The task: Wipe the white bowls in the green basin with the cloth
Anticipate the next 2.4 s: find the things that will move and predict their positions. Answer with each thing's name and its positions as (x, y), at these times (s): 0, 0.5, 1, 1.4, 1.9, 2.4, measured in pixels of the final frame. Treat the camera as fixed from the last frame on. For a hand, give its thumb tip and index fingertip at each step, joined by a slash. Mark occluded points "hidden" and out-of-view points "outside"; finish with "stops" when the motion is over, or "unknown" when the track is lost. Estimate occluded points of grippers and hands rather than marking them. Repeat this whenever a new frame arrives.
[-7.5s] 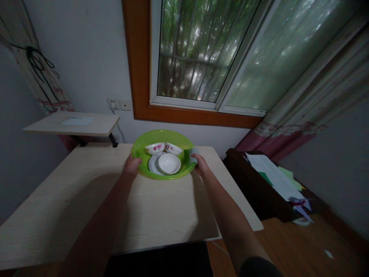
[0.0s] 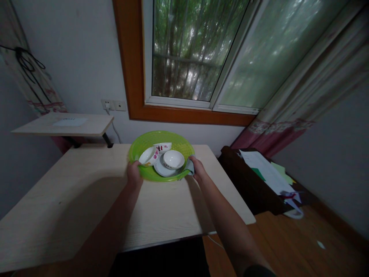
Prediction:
left hand: (142, 162)/(138, 157) (150, 169)/(140, 166) (140, 159)/(136, 156) (140, 165)/(137, 159) (140, 165)/(138, 160) (137, 161)/(136, 158)

